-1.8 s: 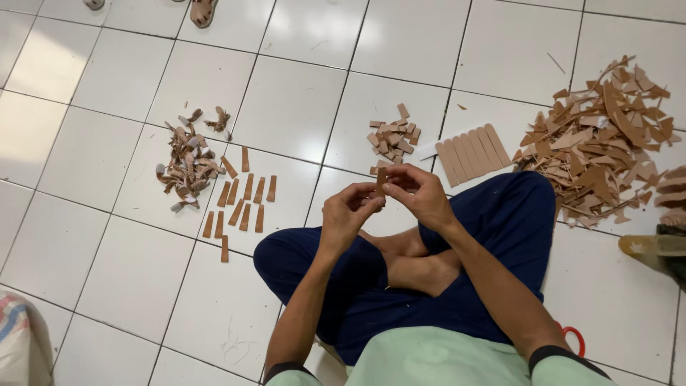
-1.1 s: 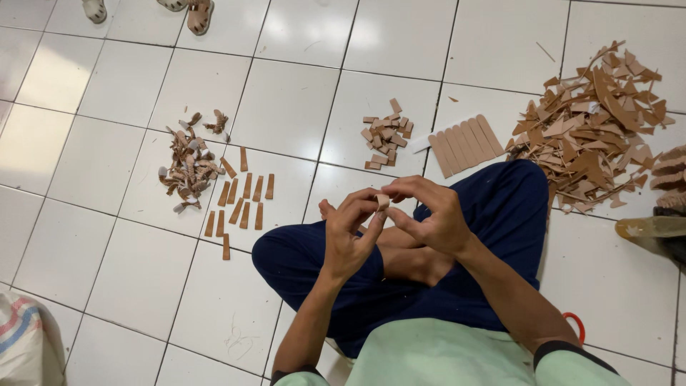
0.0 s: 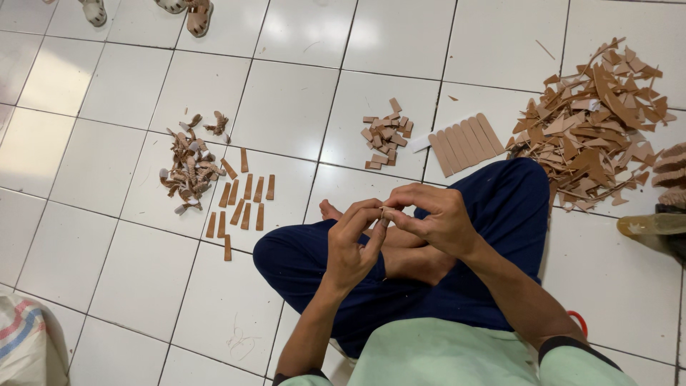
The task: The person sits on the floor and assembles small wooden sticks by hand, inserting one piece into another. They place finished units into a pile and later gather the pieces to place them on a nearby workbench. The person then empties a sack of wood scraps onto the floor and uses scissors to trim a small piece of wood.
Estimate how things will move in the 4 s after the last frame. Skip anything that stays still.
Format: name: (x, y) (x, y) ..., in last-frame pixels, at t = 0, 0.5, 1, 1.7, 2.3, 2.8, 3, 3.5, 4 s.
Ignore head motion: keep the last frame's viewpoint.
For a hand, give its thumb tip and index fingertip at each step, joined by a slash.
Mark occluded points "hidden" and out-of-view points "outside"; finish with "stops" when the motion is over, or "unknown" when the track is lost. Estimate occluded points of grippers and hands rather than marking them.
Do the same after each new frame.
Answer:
tapered brown strip: (383, 213) (386, 216) (387, 212) (383, 205) (386, 205) (380, 211) (367, 199) hidden hidden
tapered brown strip: (228, 168) (228, 168) (228, 168) (228, 168) (228, 168) (228, 168) (228, 168) (211, 160) (263, 145)
tapered brown strip: (243, 160) (243, 160) (243, 160) (243, 160) (243, 160) (243, 160) (243, 160) (243, 160) (282, 155)
left hand: (388, 218)/(387, 214) (389, 222)/(389, 216) (391, 218)/(391, 212) (391, 219)/(388, 211) (383, 214)/(382, 203) (376, 212)/(378, 209) (364, 206)/(354, 196) (251, 158)/(230, 147) (293, 155)/(283, 158)
right hand: (388, 215)/(388, 202) (394, 220)/(390, 205) (393, 215)/(391, 202) (390, 200)/(385, 194) (390, 197)/(386, 192) (384, 205)/(381, 201) (370, 187)/(367, 188) (395, 186)/(393, 181) (374, 161)/(393, 135)

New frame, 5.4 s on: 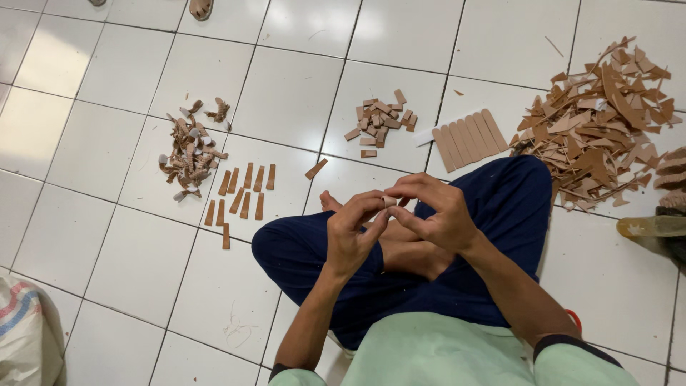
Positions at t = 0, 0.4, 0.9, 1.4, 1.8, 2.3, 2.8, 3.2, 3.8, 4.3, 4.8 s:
tapered brown strip: (315, 168) (315, 168) (315, 168) (315, 168) (315, 168) (315, 168) (320, 164) (371, 165) (392, 184) (391, 196) (390, 204)
left hand: (389, 212)/(388, 200) (387, 220)/(385, 211) (390, 218)/(387, 207) (396, 218)/(389, 195) (394, 216)/(389, 204) (385, 208)/(387, 206) (318, 165)/(312, 159) (371, 178)/(367, 163) (387, 196)/(382, 184) (387, 207)/(385, 198) (390, 212)/(388, 204)
right hand: (393, 211)/(392, 190) (394, 221)/(393, 204) (395, 214)/(395, 200) (398, 200)/(394, 191) (396, 197)/(392, 191) (392, 203)/(389, 197) (396, 162)/(397, 157) (396, 179)/(394, 170) (392, 189)/(393, 181) (392, 206)/(392, 187) (395, 209)/(395, 195)

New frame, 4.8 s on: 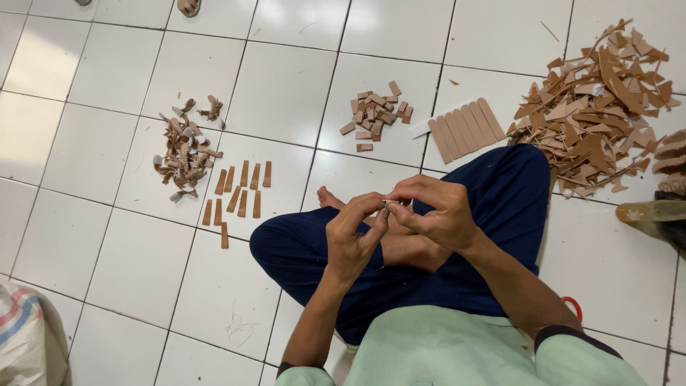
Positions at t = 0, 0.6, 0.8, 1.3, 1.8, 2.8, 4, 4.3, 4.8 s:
tapered brown strip: (267, 174) (267, 174) (267, 174) (267, 174) (267, 174) (321, 159) (385, 197) stops
left hand: (387, 209)/(384, 202) (388, 208)/(384, 201) (391, 209)/(383, 198) (388, 209)/(384, 198) (382, 200)/(384, 197) (322, 163)/(316, 153) (385, 205)/(384, 196) stops
right hand: (391, 206)/(391, 193) (393, 203)/(392, 194) (392, 197)/(390, 188) (391, 188)/(387, 183) (387, 194)/(385, 187) (378, 182)/(375, 176) (389, 203)/(389, 188) stops

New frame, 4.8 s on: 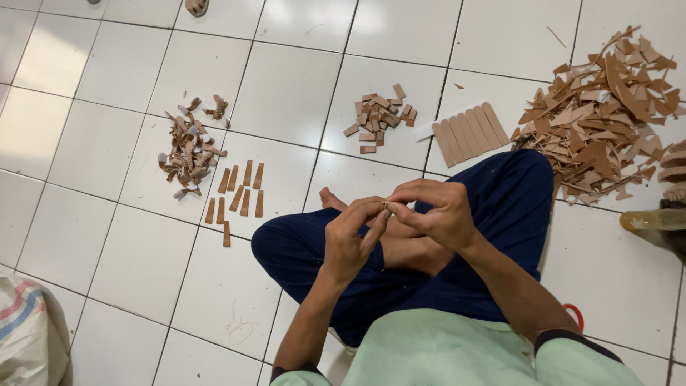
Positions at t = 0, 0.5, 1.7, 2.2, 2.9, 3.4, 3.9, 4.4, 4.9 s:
tapered brown strip: (224, 180) (224, 180) (224, 180) (224, 180) (224, 180) (274, 143) (273, 151) (273, 159) (273, 159)
tapered brown strip: (233, 178) (233, 178) (233, 178) (232, 158) (275, 104) stops
tapered brown strip: (258, 176) (258, 176) (258, 176) (249, 164) (316, 177) stops
tapered brown strip: (210, 210) (210, 210) (210, 210) (210, 210) (210, 210) (210, 210) (240, 195) (260, 185) hidden
tapered brown strip: (259, 204) (259, 204) (259, 204) (259, 174) (326, 191) stops
tapered brown strip: (226, 234) (226, 234) (226, 234) (226, 234) (236, 188) hidden hidden hidden hidden
left hand: (387, 212)/(384, 205) (385, 209)/(381, 195) (240, 196)/(201, 194) (250, 166)/(237, 161) (239, 186)/(235, 186) (278, 138)/(268, 131) (283, 122)/(284, 104) (267, 177)/(250, 166) (279, 145)/(262, 142)
right hand: (393, 206)/(392, 198) (391, 186)/(387, 183) (396, 170)/(393, 166) (396, 184)/(393, 181) (393, 188)/(390, 184) (392, 188)/(392, 183) (391, 190)/(392, 183) (387, 193)/(389, 185) (336, 182)/(338, 164)

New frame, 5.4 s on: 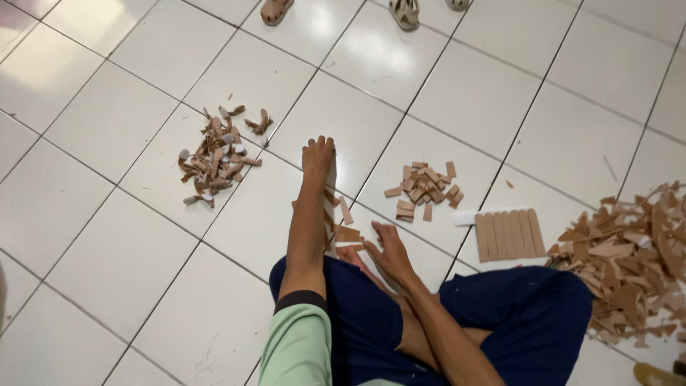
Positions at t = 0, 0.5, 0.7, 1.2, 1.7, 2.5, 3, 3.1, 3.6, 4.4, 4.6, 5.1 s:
tapered brown strip: (327, 168) (333, 200) (330, 203) stops
tapered brown strip: (345, 210) (360, 209) (385, 224) (408, 273) (428, 300) (437, 330) (431, 314) (430, 311) (427, 311) hidden hidden hidden
tapered brown strip: (347, 231) (347, 231) (347, 231) (347, 231) (347, 231) (347, 231) (347, 231) (347, 231) (347, 231) (350, 234) (379, 226) (409, 254)
tapered brown strip: (349, 237) (349, 237) (349, 237) (349, 237) (349, 237) (349, 237) (349, 237) (349, 237) (349, 237) (349, 237) (369, 233) (421, 267)
left hand: (333, 147)/(331, 141) (334, 201)/(322, 200) (361, 216)/(351, 207) (404, 289)/(402, 267) (427, 312)/(427, 302) (444, 345)/(443, 333) (435, 335)/(416, 309) (434, 332)/(428, 305) (426, 321)/(423, 310) (344, 227)/(345, 217) (371, 232)/(369, 219) (405, 266)/(402, 249)
right hand: (363, 241)/(369, 220) (358, 215)/(364, 207) (382, 230)/(388, 221) (416, 279)/(417, 258) (432, 305)/(435, 297) (445, 343)/(449, 328) (440, 307)/(432, 297) (439, 304)/(432, 294) (436, 306)/(430, 296) (422, 269)/(419, 261) (421, 269)/(418, 258) (416, 267)/(422, 249)

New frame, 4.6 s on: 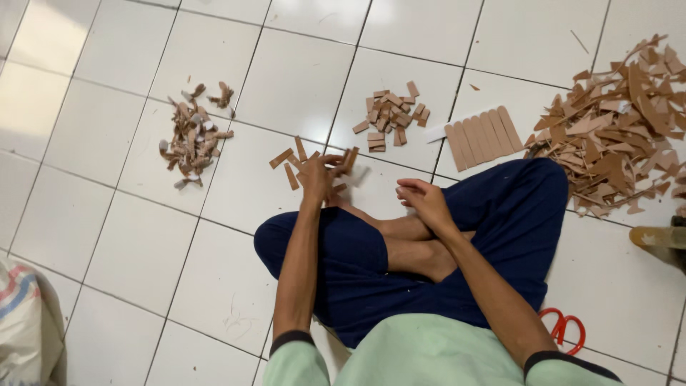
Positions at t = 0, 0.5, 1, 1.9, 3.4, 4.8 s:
tapered brown strip: (350, 160) (372, 171) (389, 192) (390, 206) (395, 149) hidden
tapered brown strip: (343, 168) (390, 182) (389, 187) (389, 187) (389, 187) (393, 203)
left hand: (346, 168)/(343, 157) (374, 185)/(369, 171) (389, 199)/(387, 193) (393, 214)/(392, 206) (381, 187)/(369, 178) (390, 213)/(390, 205)
right hand: (400, 190)/(398, 182) (390, 186)/(393, 169) (394, 193)/(393, 184) (396, 209)/(395, 198) (393, 162)/(399, 152) (393, 213)/(393, 195)

